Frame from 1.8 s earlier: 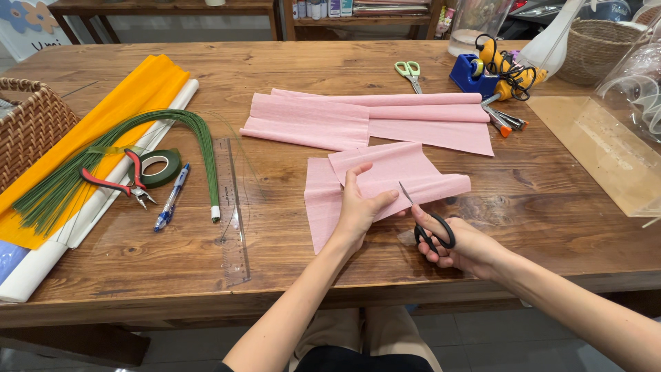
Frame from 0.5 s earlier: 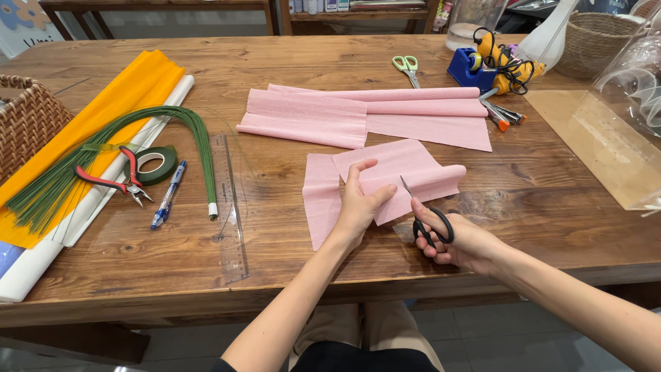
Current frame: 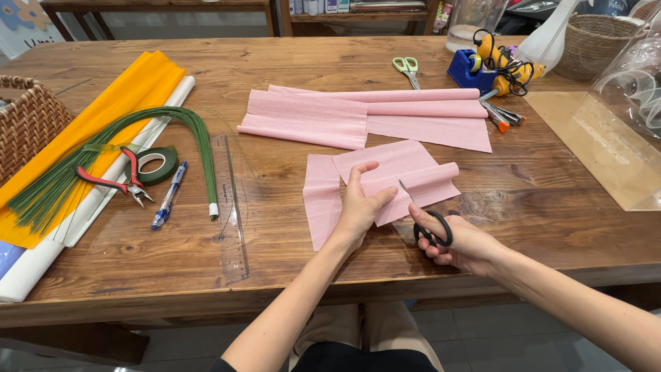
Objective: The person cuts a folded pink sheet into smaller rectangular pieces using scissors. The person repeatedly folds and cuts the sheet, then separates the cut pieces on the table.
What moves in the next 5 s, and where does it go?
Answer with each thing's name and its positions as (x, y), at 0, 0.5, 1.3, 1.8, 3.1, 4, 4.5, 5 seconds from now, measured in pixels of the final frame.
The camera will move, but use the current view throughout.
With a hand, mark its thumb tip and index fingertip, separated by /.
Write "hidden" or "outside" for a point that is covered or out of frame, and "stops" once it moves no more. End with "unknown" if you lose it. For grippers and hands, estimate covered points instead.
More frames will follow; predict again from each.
left hand: (395, 189)/(376, 163) (380, 177)/(363, 162) (393, 187)/(377, 161) (393, 187)/(376, 162) (391, 185)/(368, 155) (383, 174)/(362, 153) (390, 177)/(368, 150) (388, 178)/(368, 153)

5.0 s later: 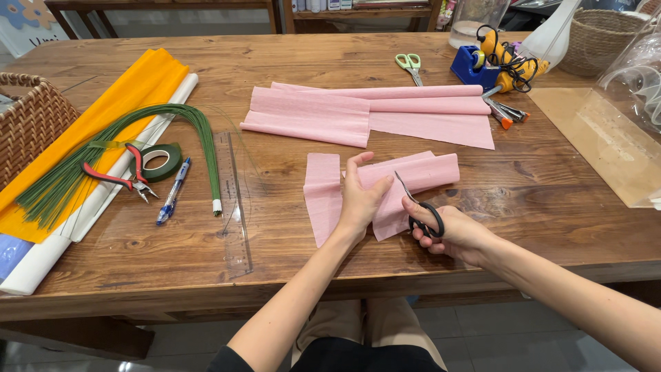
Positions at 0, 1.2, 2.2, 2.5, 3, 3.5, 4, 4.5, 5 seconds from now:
left hand: (391, 176)/(371, 151) (384, 174)/(369, 150) (388, 177)/(372, 153) (388, 178)/(373, 153) (389, 179)/(372, 155) (375, 170)/(366, 152) (382, 171)/(364, 147) (380, 171)/(360, 147) (378, 173)/(356, 149)

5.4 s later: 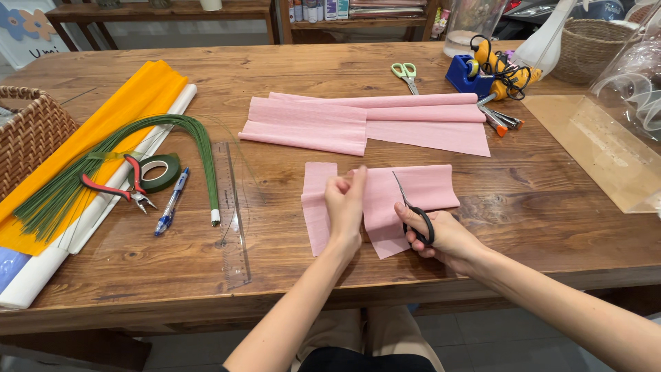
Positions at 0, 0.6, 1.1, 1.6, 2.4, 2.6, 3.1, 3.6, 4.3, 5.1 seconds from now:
black-handled scissors: (414, 217) (413, 218) (411, 213) (411, 214) (412, 216) (412, 209) (412, 211) (412, 208) (413, 206) (442, 181)
folded pink crepe paper sheet: (403, 196) (402, 184) (403, 187) (402, 188) (400, 188) (402, 189) (402, 191) (400, 191) (414, 183) (398, 186)
pink crepe paper strip: hidden hidden hidden hidden hidden hidden hidden hidden (376, 224) (344, 198)
left hand: (363, 171)/(347, 188) (369, 160)/(366, 156) (375, 166)/(376, 170) (375, 171)/(377, 173) (372, 172)/(374, 168) (375, 177)/(377, 175) (376, 176)/(378, 176) (379, 177)/(380, 174) (375, 176)/(380, 180) (320, 146)/(304, 142)
right hand: (394, 201)/(406, 229) (394, 205)/(407, 234) (399, 192)/(402, 230) (396, 195)/(401, 230) (393, 199)/(405, 231) (396, 189)/(402, 226) (394, 193)/(405, 226) (394, 190)/(403, 223) (393, 190)/(404, 222) (420, 165)/(428, 195)

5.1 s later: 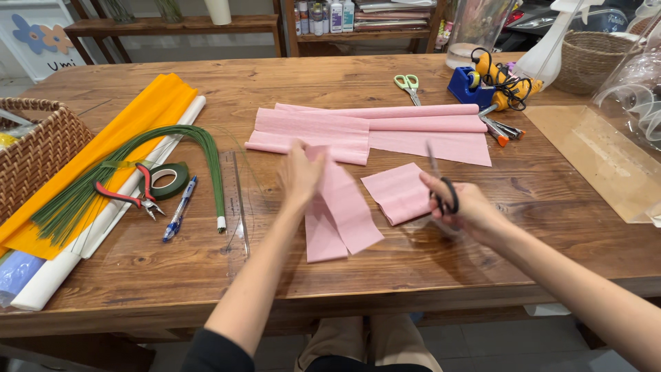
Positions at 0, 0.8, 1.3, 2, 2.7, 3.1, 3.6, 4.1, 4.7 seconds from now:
black-handled scissors: (442, 189) (465, 164) (433, 183) (452, 169) (417, 208) (419, 212) stops
folded pink crepe paper sheet: (400, 193) (424, 173) (374, 182) (397, 179) (387, 159) (391, 165) (390, 166) (390, 166) (389, 171)
pink crepe paper strip: (345, 204) (330, 203) stops
left hand: (324, 155)/(308, 151) (410, 158)/(400, 158) (338, 137)/(314, 141) (376, 142)/(387, 178) (385, 152)/(368, 149) (388, 155)/(376, 147) (386, 157)/(380, 152) (384, 160)/(375, 157) (382, 159)/(375, 160)
right hand: (421, 173)/(429, 202) (440, 162)/(448, 161) (409, 192)/(416, 186) (424, 175)/(436, 169) (414, 182)/(402, 224) (408, 193)/(406, 227) (404, 199)/(410, 228) (401, 204)/(414, 229) (407, 192)/(412, 228)

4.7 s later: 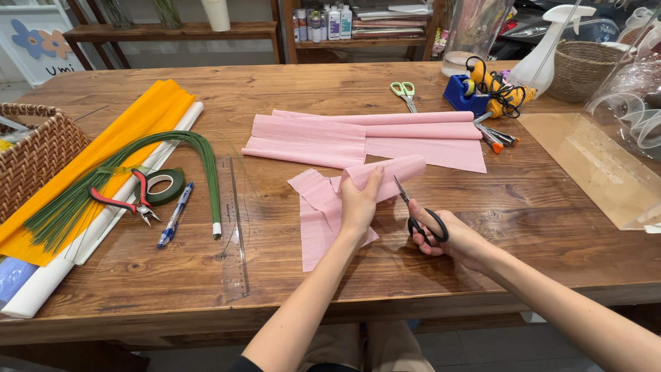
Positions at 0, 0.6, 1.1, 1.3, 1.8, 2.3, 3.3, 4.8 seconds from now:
black-handled scissors: (420, 219) (422, 221) (424, 224) (426, 226) stops
folded pink crepe paper sheet: (388, 177) (393, 189) (394, 190) (393, 189) (392, 191) (392, 189) (398, 199) (398, 192)
left hand: (382, 164)/(375, 166) (391, 178)/(387, 199) (394, 182)/(388, 200) (394, 181)/(385, 194) (394, 184)/(374, 192) (383, 171)/(379, 174) (398, 183)/(393, 182) (394, 174)/(384, 176)
right hand: (406, 198)/(412, 234) (411, 198)/(410, 238) (409, 207)/(414, 241) (406, 209)/(416, 240) (409, 217)/(424, 242) (412, 206)/(415, 242) stops

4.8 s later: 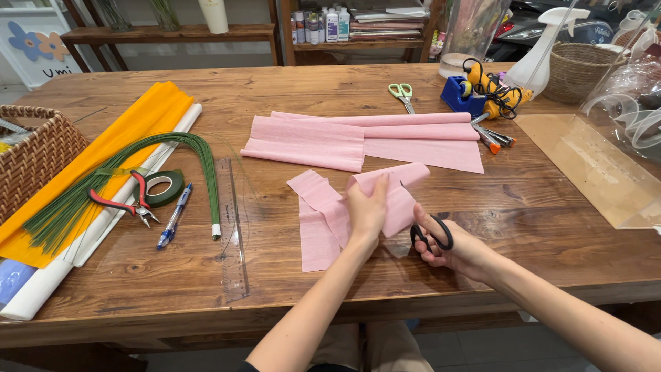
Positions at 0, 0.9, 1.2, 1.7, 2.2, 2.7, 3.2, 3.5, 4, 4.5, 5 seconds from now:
folded pink crepe paper sheet: (396, 193) (398, 203) (397, 204) (396, 204) (394, 196) (395, 202) stops
left hand: (391, 175)/(382, 177) (396, 182)/(391, 182) (396, 183)/(392, 184) (397, 181)/(391, 186) (386, 175)/(379, 180) (382, 179)/(377, 168) (390, 179)/(387, 171) (393, 182)/(383, 170) (394, 185)/(387, 173) (392, 185)/(386, 176) (383, 171)/(386, 198)
right hand: (412, 205)/(415, 241) (409, 205)/(414, 239) (409, 209)/(417, 240) (407, 214)/(418, 241) (414, 203)/(417, 241) (414, 196)/(411, 237) (411, 227)/(410, 237) (408, 220)/(410, 232) (409, 216)/(412, 235) (406, 215)/(417, 237) (409, 221)/(422, 239)

